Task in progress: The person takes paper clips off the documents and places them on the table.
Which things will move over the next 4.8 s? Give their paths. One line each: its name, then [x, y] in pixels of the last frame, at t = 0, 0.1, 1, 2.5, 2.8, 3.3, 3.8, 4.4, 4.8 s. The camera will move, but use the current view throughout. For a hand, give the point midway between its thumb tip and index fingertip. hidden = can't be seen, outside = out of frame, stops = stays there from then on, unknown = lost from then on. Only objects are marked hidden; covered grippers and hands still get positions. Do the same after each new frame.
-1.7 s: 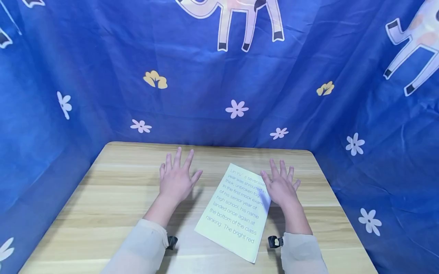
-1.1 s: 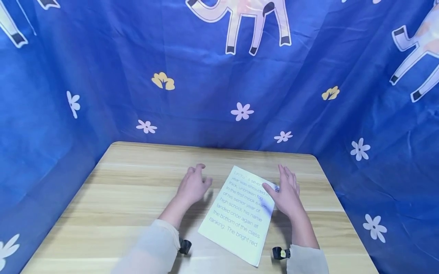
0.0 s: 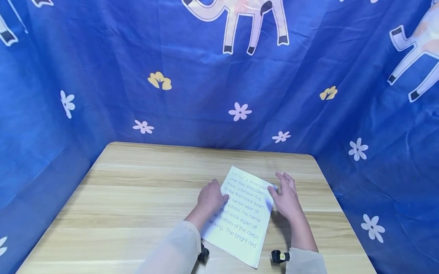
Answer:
small red paper clip: hidden hidden hidden hidden [271, 179] [277, 174] [278, 179] [279, 186] [278, 183]
left hand: [209, 189] [210, 191] [204, 195] stops

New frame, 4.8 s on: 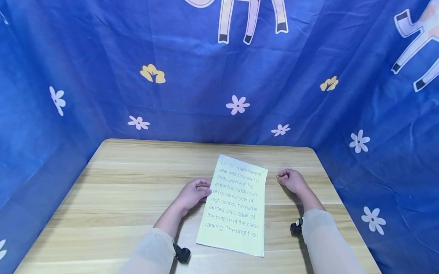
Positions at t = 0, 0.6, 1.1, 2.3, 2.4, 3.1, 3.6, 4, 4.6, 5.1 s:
small yellow paper clip: hidden hidden hidden hidden hidden hidden [267, 170] [269, 167] [280, 164] [282, 173]
right hand: [268, 179] [268, 176] [276, 169] [255, 168] [254, 168] [253, 168] [254, 168] [258, 166] [269, 165] [271, 174]

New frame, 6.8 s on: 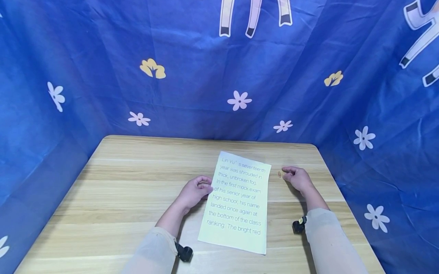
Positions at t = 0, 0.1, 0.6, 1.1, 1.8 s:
stack of printed paper sheets: [237, 202] [237, 202] [236, 200] [231, 192] [224, 194]
left hand: [200, 187] [200, 187] [200, 186] [192, 183] [187, 183]
right hand: [272, 173] [272, 173] [282, 167] [280, 164] [267, 165]

